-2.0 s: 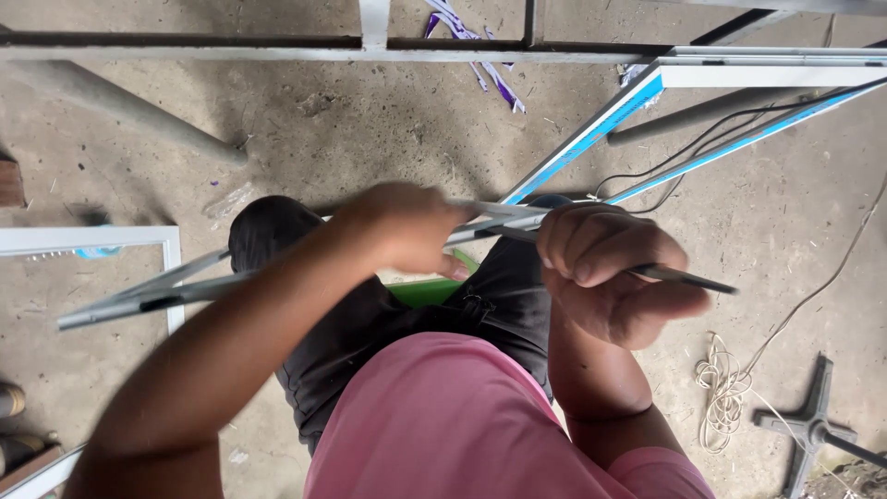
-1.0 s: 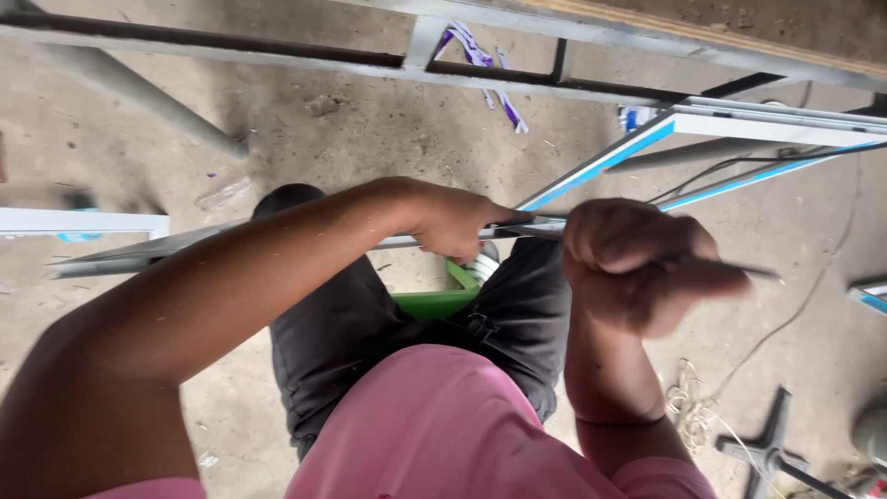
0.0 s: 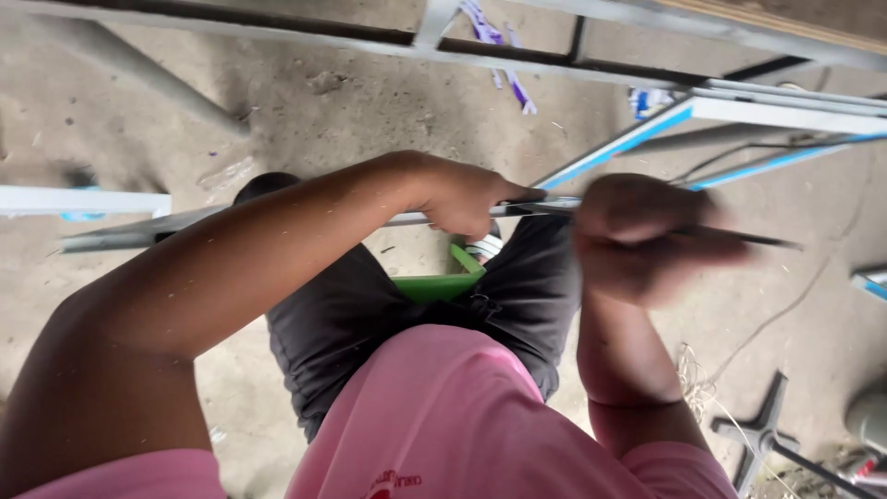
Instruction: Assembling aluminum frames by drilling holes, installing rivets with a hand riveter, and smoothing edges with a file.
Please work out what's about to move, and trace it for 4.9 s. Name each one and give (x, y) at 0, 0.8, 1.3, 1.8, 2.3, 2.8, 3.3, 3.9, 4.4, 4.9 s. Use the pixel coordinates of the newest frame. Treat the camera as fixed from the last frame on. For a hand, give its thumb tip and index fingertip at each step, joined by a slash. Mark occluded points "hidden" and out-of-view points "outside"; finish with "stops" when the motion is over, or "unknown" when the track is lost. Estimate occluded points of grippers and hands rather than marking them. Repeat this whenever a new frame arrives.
aluminum frame with slotted edge: (344, 219) (390, 233) (395, 228) (390, 230) (384, 230) (365, 226) (371, 214) (372, 213) (354, 233) (348, 232)
flat metal file: (638, 223) (798, 471) (621, 460) (643, 442) (816, 495) (636, 359) (551, 351) (814, 388) (664, 284) (604, 248)
left hand: (466, 225)/(547, 205) (479, 261)/(543, 219) (472, 262)/(532, 222) (471, 266)/(531, 230) (466, 258)/(545, 216) (472, 257)/(540, 222) (465, 239)/(521, 206) (475, 236)/(543, 196) (471, 258)/(549, 213) (475, 253)/(546, 212)
right hand: (703, 236)/(712, 247) (747, 488)/(623, 401) (595, 431)/(581, 435) (681, 467)/(689, 485) outside/(735, 459) (593, 391)/(591, 277) (543, 360)/(529, 337) outside/(809, 405) (818, 382)/(676, 322) (727, 303)/(623, 274)

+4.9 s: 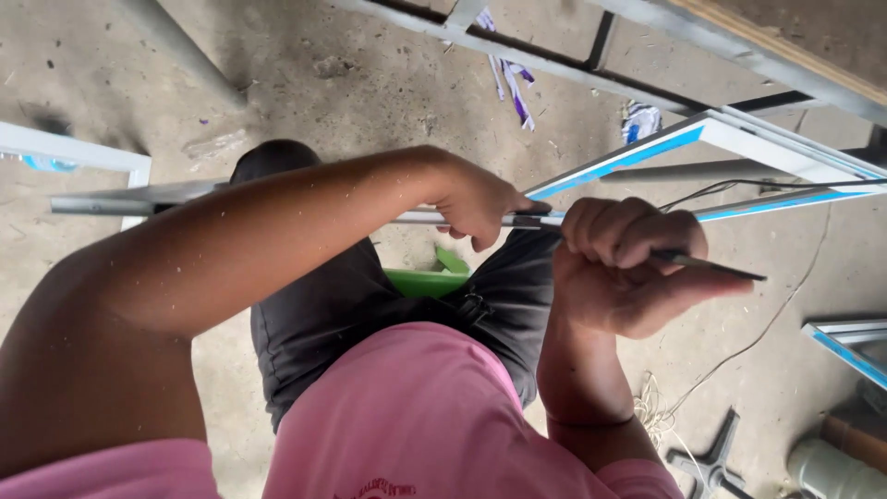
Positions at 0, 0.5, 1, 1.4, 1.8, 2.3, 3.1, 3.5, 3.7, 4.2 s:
aluminum frame with slotted edge: (346, 212) (337, 198) (350, 223) (353, 225) (351, 224) (343, 231) (345, 226) (329, 234) (343, 231) (340, 224)
flat metal file: (624, 244) (624, 244) (671, 297) (642, 282) (663, 299) (650, 295) (619, 266) (625, 287) (644, 278) (626, 263)
right hand: (747, 306)/(639, 273) (728, 314)/(624, 277) (815, 383)/(681, 321) (737, 340)/(629, 297) (768, 363)/(649, 309) (765, 358)/(652, 307) (725, 317)/(625, 276) (740, 348)/(639, 291) (751, 346)/(643, 300) (722, 330)/(622, 285)

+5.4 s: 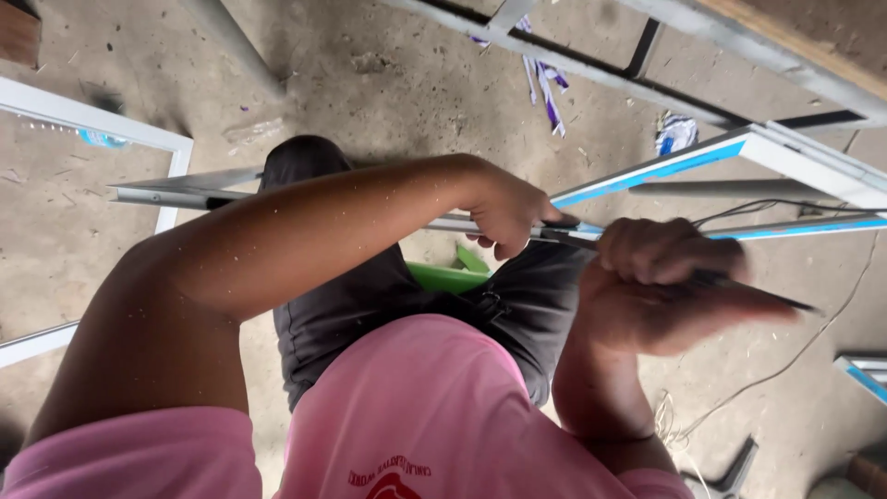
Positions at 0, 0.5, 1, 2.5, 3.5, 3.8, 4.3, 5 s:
flat metal file: (658, 265) (644, 271) (658, 266) (687, 271) (663, 261) (742, 325) (696, 282) (697, 327)
right hand: (778, 336)/(669, 284) (772, 342)/(663, 287) (773, 337)/(663, 287) (796, 330)/(686, 280) (797, 317)/(682, 280) outside/(790, 367) (840, 351)/(697, 302) (833, 402)/(708, 330)

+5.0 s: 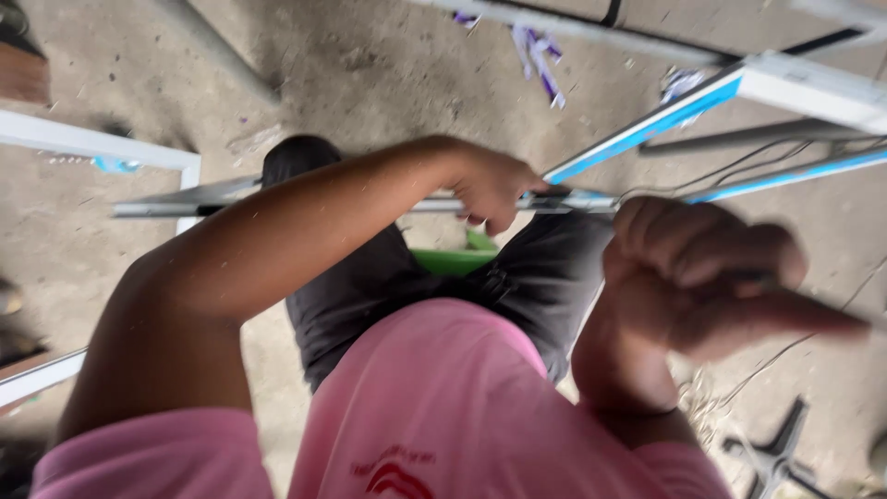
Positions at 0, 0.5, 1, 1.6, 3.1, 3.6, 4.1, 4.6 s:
aluminum frame with slotted edge: (367, 202) (374, 198) (373, 197) (374, 196) (372, 197) (376, 199) (389, 195) (398, 197)
flat metal file: (679, 258) (653, 223) (627, 216) (661, 229) (702, 225) (670, 238) (711, 203) (680, 194)
left hand: (493, 221)/(557, 182) (494, 218)/(567, 182) (496, 223)/(563, 197) (495, 222)/(568, 182) (494, 221)/(571, 186) (496, 216)/(572, 184) stops
right hand: (819, 313)/(693, 261) (774, 268)/(653, 233) (714, 257)/(618, 228) (782, 278)/(657, 241) (867, 280)/(721, 243) (805, 288)/(676, 252) (865, 234)/(748, 215) (837, 203)/(741, 200)

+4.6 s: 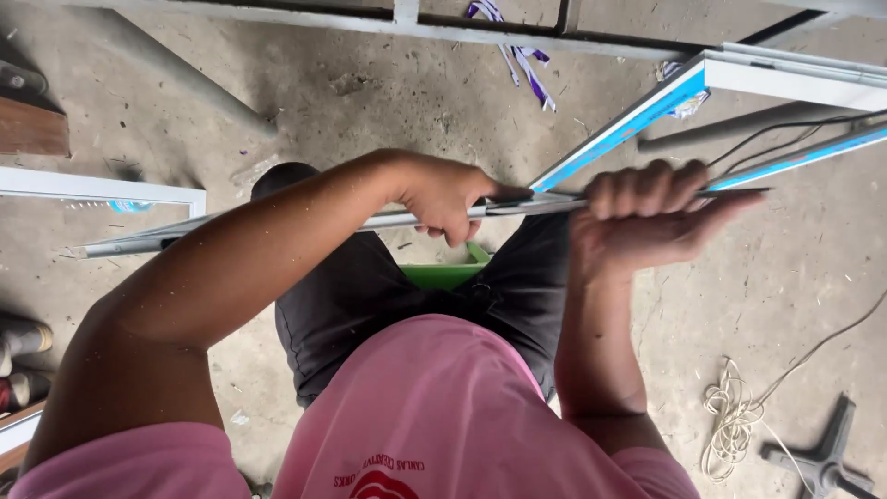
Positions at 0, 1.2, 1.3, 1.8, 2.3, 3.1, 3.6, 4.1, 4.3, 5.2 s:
aluminum frame with slotted edge: (353, 222) (348, 230) (345, 232) (336, 231) (332, 233) (327, 239) (325, 246) stops
flat metal file: (621, 201) (639, 238) (600, 227) (597, 225) (590, 238) (566, 269) (503, 253) (572, 260) (533, 268) (542, 266)
left hand: (449, 234)/(534, 195) (455, 232)/(535, 199) (456, 233)/(538, 200) (457, 226)/(536, 193) (452, 234)/(534, 200) (464, 234)/(539, 205) (459, 241)/(535, 212) (456, 240)/(536, 209) (454, 240)/(539, 208) (464, 244)/(540, 210)
right hand: (770, 201)/(680, 203) (788, 298)/(674, 277) (721, 284)/(620, 271) (613, 225)/(607, 290) (608, 284)/(645, 262) (615, 276)/(632, 297) (496, 242)/(539, 287) (649, 314)/(566, 281) (574, 309)/(549, 299) (604, 319)/(561, 293)

